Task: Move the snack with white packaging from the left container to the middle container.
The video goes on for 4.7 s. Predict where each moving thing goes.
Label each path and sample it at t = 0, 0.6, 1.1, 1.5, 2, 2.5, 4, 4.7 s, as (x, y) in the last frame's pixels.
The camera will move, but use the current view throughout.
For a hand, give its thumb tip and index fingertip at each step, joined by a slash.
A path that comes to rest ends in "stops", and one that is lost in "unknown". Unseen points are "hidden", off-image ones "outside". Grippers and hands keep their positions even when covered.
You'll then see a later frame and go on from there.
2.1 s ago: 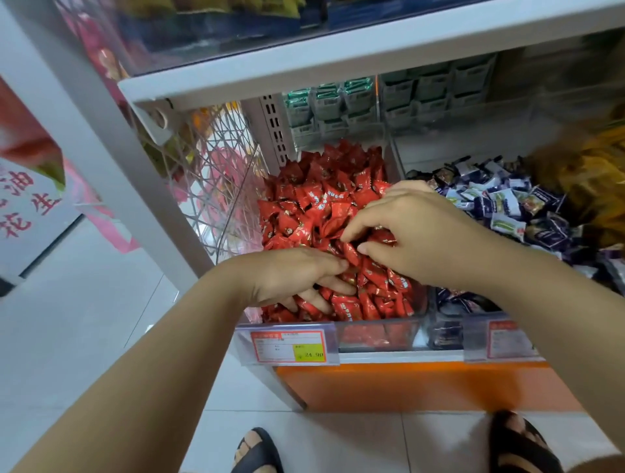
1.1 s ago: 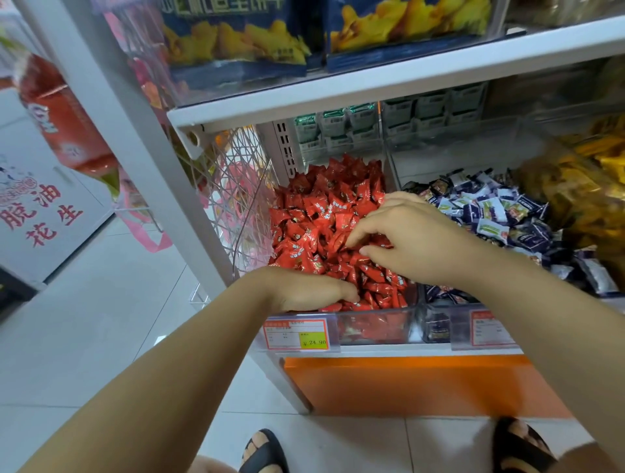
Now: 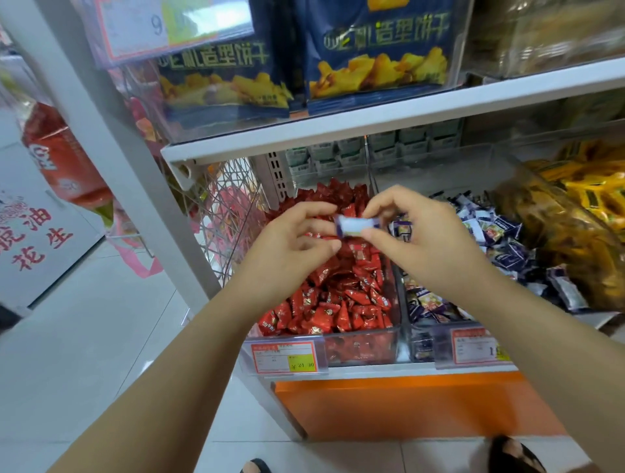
left hand: (340, 242)/(343, 214) (341, 291)/(353, 256) (302, 284)/(321, 257) (369, 263)/(374, 240) (349, 313)/(345, 301) (317, 294)/(330, 290) (312, 294)/(319, 288) (329, 244)/(358, 256)
right hand: (362, 231)/(363, 220) (380, 263)/(366, 258) (381, 264)/(366, 261) (379, 263)/(366, 261) (380, 266)/(366, 263) stops

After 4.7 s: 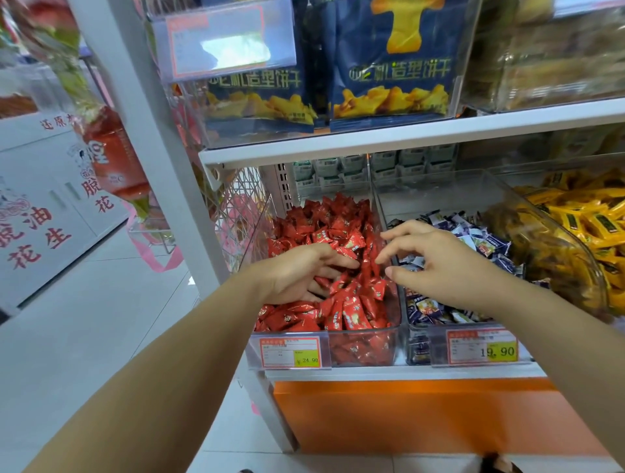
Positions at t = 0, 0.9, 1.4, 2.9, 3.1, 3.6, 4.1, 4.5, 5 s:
left hand: (335, 250)/(361, 263) (319, 311)/(341, 323) (328, 256)/(350, 259) (332, 241)/(350, 241) (349, 222)/(353, 207) (362, 259)/(363, 245) (350, 282)/(356, 266) (327, 225)/(342, 228) (368, 225)/(362, 225)
right hand: (382, 269)/(370, 269) (381, 270)/(370, 270) (381, 269)/(369, 270) (375, 248)/(368, 244) (371, 238)/(362, 233) (371, 233)/(363, 228) stops

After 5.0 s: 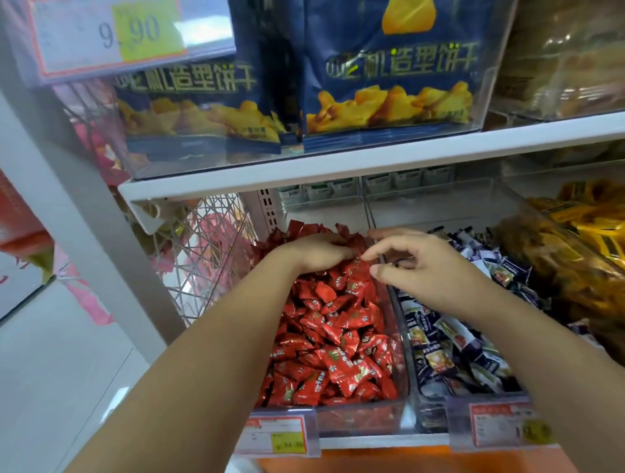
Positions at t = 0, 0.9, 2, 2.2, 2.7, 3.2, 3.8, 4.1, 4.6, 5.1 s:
white and navy wrapped snack: hidden hidden hidden hidden hidden hidden (321, 303) (321, 303) (310, 288) hidden
left hand: (362, 251)/(355, 247) (346, 306)/(357, 283) (341, 264)/(338, 245) (347, 274)/(337, 245) (345, 277)/(339, 248) (326, 284)/(344, 254) (309, 314)/(317, 297) (298, 318)/(306, 289) (307, 323)/(311, 280) (269, 302)/(295, 273)
right hand: (365, 267)/(355, 261) (366, 269)/(355, 263) (365, 268)/(354, 261) (366, 269)/(354, 261) (365, 267)/(353, 262) (365, 268)/(353, 262) (364, 269)/(351, 265) (334, 276)/(317, 270) (302, 280)/(310, 279) (382, 249)/(376, 233)

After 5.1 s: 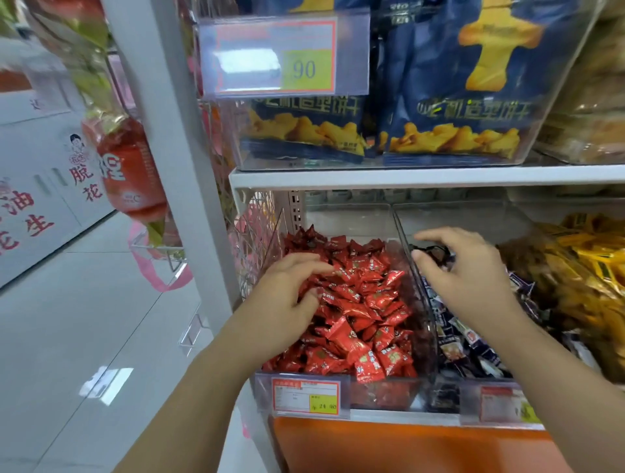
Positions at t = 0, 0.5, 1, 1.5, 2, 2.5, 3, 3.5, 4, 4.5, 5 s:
left hand: (313, 286)/(338, 264) (279, 275)/(308, 235) (280, 273)/(308, 235) (281, 280)/(310, 247) (275, 284)/(291, 228) (275, 279)/(296, 228) (275, 283)/(296, 231) (274, 282)/(295, 231) (277, 283)/(298, 231) (276, 281)/(299, 230) (313, 251)/(334, 237)
right hand: (414, 251)/(409, 237) (315, 235)/(306, 234) (318, 228)/(318, 224) (422, 243)/(414, 225) (276, 282)/(274, 266) (350, 274)/(346, 271) (307, 276)/(293, 253) (329, 278)/(342, 272) (328, 260)/(309, 262) (356, 240)/(367, 241) (394, 252)/(383, 244)

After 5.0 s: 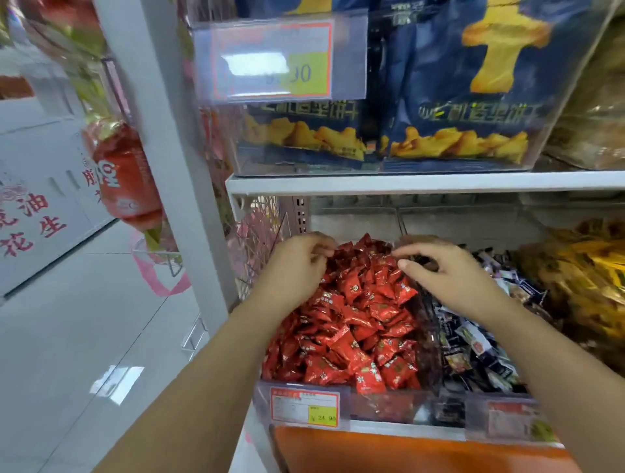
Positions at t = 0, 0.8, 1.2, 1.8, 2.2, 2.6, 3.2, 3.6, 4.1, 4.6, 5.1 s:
white and navy wrapped snack: hidden hidden hidden (388, 280) (388, 280) (409, 274) (443, 266) hidden hidden hidden hidden
left hand: (316, 256)/(337, 242) (341, 249)/(344, 250) (421, 232)/(433, 225) (370, 281)/(364, 272) (331, 263)/(339, 256) (379, 268)/(383, 271) (407, 269)/(413, 269) (354, 308)/(363, 287) (401, 294)/(403, 294) (356, 286)/(358, 289) (384, 287)/(382, 290)
right hand: (398, 258)/(387, 250) (398, 260)/(387, 251) (475, 235)/(469, 221) (416, 265)/(404, 255) (417, 264)/(402, 253) (416, 265)/(403, 254) (419, 259)/(408, 247) (407, 270)/(394, 265) stops

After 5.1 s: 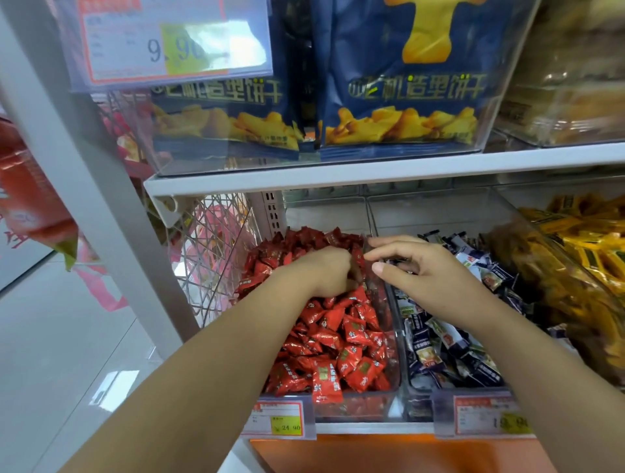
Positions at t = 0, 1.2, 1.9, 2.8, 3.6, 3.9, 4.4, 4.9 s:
white and navy wrapped snack: hidden (367, 280) (355, 248) (413, 227) hidden hidden hidden hidden
white and navy wrapped snack: hidden hidden hidden hidden (363, 279) (382, 222) hidden hidden
left hand: (356, 280)/(355, 283) (365, 293)/(365, 272) (353, 258)/(355, 241) (397, 237)/(396, 215) (362, 288)/(370, 275) (371, 230)/(376, 205) (356, 256)/(363, 243) (319, 254)/(335, 255)
right hand: (372, 266)/(357, 258) (371, 265)/(357, 259) (379, 254)/(362, 250) (422, 227)/(413, 214) (385, 257)/(371, 249) (421, 226)/(411, 212) (381, 251)/(363, 241) (379, 249)/(363, 242)

